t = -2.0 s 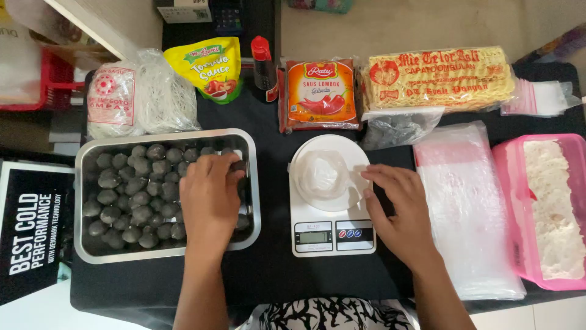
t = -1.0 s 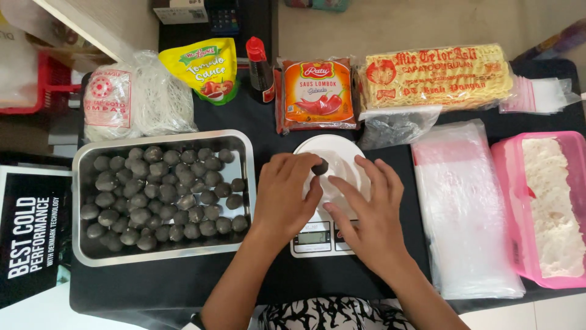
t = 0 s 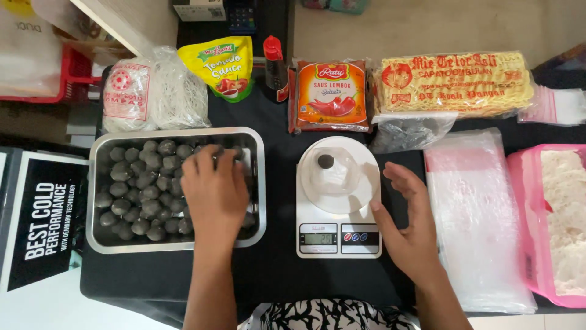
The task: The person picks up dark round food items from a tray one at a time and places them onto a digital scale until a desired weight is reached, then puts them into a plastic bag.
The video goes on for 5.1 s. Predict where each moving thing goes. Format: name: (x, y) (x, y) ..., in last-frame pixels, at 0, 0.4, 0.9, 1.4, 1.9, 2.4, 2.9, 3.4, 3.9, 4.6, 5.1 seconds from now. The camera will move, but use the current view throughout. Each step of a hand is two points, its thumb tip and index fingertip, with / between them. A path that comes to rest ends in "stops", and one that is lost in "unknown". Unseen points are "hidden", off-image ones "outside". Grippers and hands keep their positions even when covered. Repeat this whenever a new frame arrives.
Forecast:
dark round food ball: (225, 161) (225, 161) (339, 206) (358, 219) (349, 209) (346, 183) (343, 162) (335, 173) (341, 164) stops
small clear plastic bag: (332, 172) (332, 172) (332, 172) (332, 172) (332, 172) (350, 176) (345, 177) (337, 182) (337, 178) (341, 178) (334, 176)
left hand: (238, 166)/(233, 152) (232, 170)/(220, 152) (331, 210)/(342, 191) (358, 228)/(355, 205) (348, 219)/(349, 195) (337, 172)/(352, 160) (338, 166)/(345, 151) (325, 169)/(334, 152) (341, 170)/(333, 162) (342, 171)/(338, 150) (302, 174)/(300, 147)
right hand: (377, 203)/(393, 168) (374, 211)/(387, 181) (350, 213)/(343, 191) (371, 216)/(350, 200) (364, 213)/(349, 192) (349, 206)/(342, 197) (343, 205)/(342, 190) (337, 202)/(341, 181) (340, 205)/(344, 183) (342, 202)/(343, 187) (368, 221)/(357, 206)

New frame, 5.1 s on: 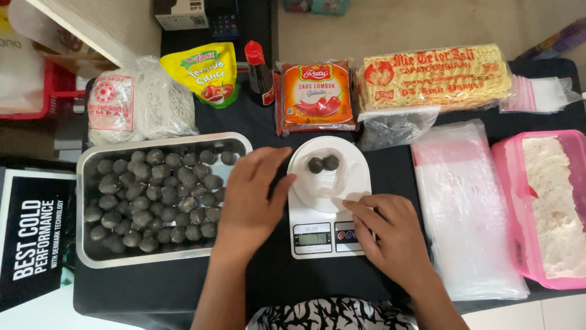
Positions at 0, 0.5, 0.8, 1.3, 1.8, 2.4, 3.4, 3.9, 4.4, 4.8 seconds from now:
dark round food ball: (188, 178) (222, 187) (245, 193) (291, 205) (336, 214) (318, 181) stops
dark round food ball: (235, 203) (235, 203) (235, 203) (235, 203) (235, 203) (235, 203) (246, 197) (253, 193) (339, 222) (308, 201)
left hand: (291, 176)/(287, 149) (212, 179)/(204, 158) (199, 184)/(182, 169) (301, 215)/(288, 171) (339, 219)/(338, 202) (321, 185)/(321, 173) (230, 206)/(223, 185) (249, 197)/(249, 184) (336, 238)/(335, 205) (312, 212)/(312, 191)
right hand: (359, 218)/(347, 204) (361, 228)/(349, 214) (356, 229)/(342, 215) (339, 216)/(327, 211) (348, 213)/(329, 208) (330, 207)/(325, 195) (367, 211)/(359, 199) (354, 218)/(347, 204) (355, 220)/(330, 221) (332, 228)/(332, 205)

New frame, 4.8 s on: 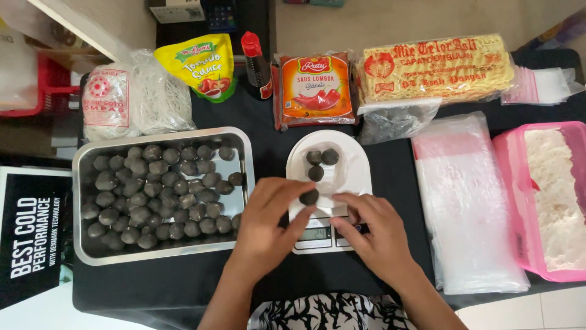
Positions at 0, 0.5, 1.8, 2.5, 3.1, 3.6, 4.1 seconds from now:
dark round food ball: (309, 195) (338, 171) (330, 168) stops
dark round food ball: (205, 166) (205, 166) (204, 165) (316, 183) (320, 174) (320, 178) (320, 181)
left hand: (312, 207)/(312, 185) (336, 176)/(339, 167) (212, 169)/(196, 162) (315, 196)/(315, 175) (332, 196)/(332, 179) (331, 187)/(326, 183) (249, 186)/(261, 170)
right hand: (333, 222)/(333, 199) (343, 200)/(336, 190) (350, 212)/(343, 196) (344, 211)/(337, 196) (346, 192)/(340, 183) (344, 193)/(339, 184) (345, 204)/(338, 186)

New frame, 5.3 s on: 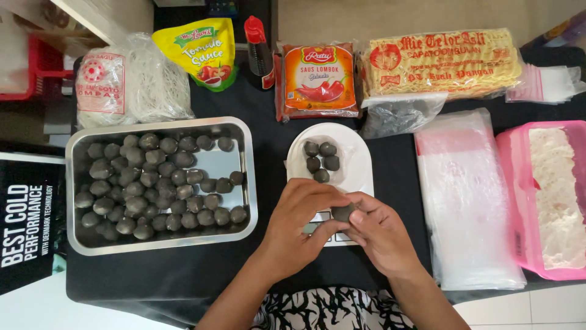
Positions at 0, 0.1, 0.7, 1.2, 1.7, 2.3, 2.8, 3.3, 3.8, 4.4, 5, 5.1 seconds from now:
dark round food ball: (311, 148) (311, 148) (311, 148) (311, 148) (311, 148) (325, 152) hidden hidden hidden (324, 150) stops
dark round food ball: (342, 212) (341, 212) (334, 177) (342, 179) (338, 176) (338, 181) hidden hidden hidden (339, 178) stops
small clear plastic bag: (317, 162) (317, 162) (323, 162) (326, 161) (323, 166) (330, 167) stops
left hand: (343, 218)/(346, 201) (338, 216)/(345, 199) (336, 181)/(336, 168) (341, 180)/(340, 173) (312, 174)/(302, 146) (323, 174)/(319, 141) (321, 171)/(309, 133) (337, 179)/(333, 156) (336, 180)/(336, 155) (300, 162)/(304, 138) (178, 201)/(179, 171) (173, 204)/(168, 169)
right hand: (354, 213)/(336, 203) (352, 212)/(332, 198) (348, 184)/(339, 191) (349, 184)/(347, 192) (355, 180)/(352, 192) (350, 159)/(358, 153) (344, 164)/(349, 147) (353, 169)/(351, 147) (355, 164)/(353, 141) (365, 164)/(365, 148) (388, 183)/(376, 175) (387, 185)/(375, 176)

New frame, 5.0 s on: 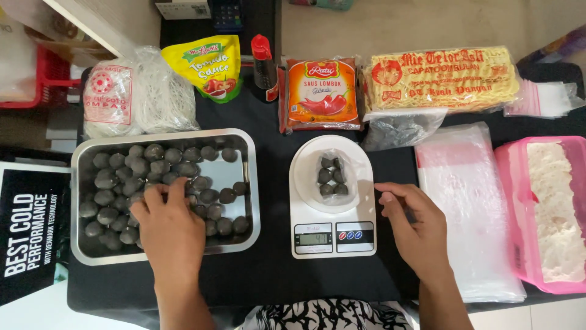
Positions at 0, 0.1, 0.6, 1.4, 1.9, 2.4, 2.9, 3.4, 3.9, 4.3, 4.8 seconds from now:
dark round food ball: hidden hidden hidden (239, 176) (330, 214) (309, 175) (331, 169) (323, 169) stops
left hand: (181, 211)/(182, 181) (175, 213)/(172, 179) (205, 190)/(195, 169) (250, 186)/(238, 167) (333, 221)/(328, 200) (309, 181)/(310, 162) (327, 175)/(338, 156) (324, 171)/(330, 155) (323, 165)/(327, 146) (325, 164)/(324, 136) (220, 173)/(214, 159)
right hand: (388, 196)/(376, 188) (387, 198)/(375, 189) (379, 200)/(368, 193) (366, 204)/(356, 196) (344, 214)/(323, 210) (353, 176)/(355, 164) (347, 161)/(342, 157) (349, 167)/(342, 160) (346, 165)/(343, 154) (355, 170)/(352, 155) (431, 182)/(424, 175)

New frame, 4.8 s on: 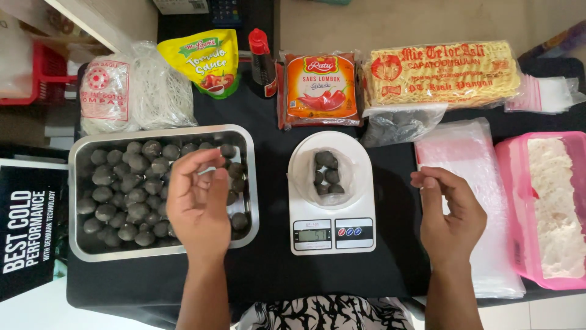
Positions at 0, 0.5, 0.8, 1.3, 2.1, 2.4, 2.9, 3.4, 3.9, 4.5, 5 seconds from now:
dark round food ball: (235, 170) (235, 170) (235, 170) (235, 170) (235, 170) (235, 170) (256, 172) (337, 215) (344, 221) (334, 179) (332, 173)
small clear plastic bag: (323, 175) (323, 175) (330, 179) (333, 178) stops
left hand: (219, 169)/(213, 156) (263, 178)/(261, 160) (312, 184)/(313, 159) (318, 177)/(317, 158) (325, 199)/(316, 163) (226, 174)/(231, 151) (246, 183)/(251, 159) (336, 226)/(338, 198) (341, 228)/(347, 204) (333, 187)/(336, 172) (308, 183)/(315, 167)
right hand: (432, 179)/(425, 171) (393, 179)/(388, 170) (355, 177)/(353, 170) (357, 175)/(357, 166) (350, 198)/(361, 169) (373, 195)/(370, 177) (373, 200)/(366, 186) (351, 217)/(336, 198) (354, 223)/(335, 213) (354, 192)/(360, 175) (371, 188)/(373, 170)

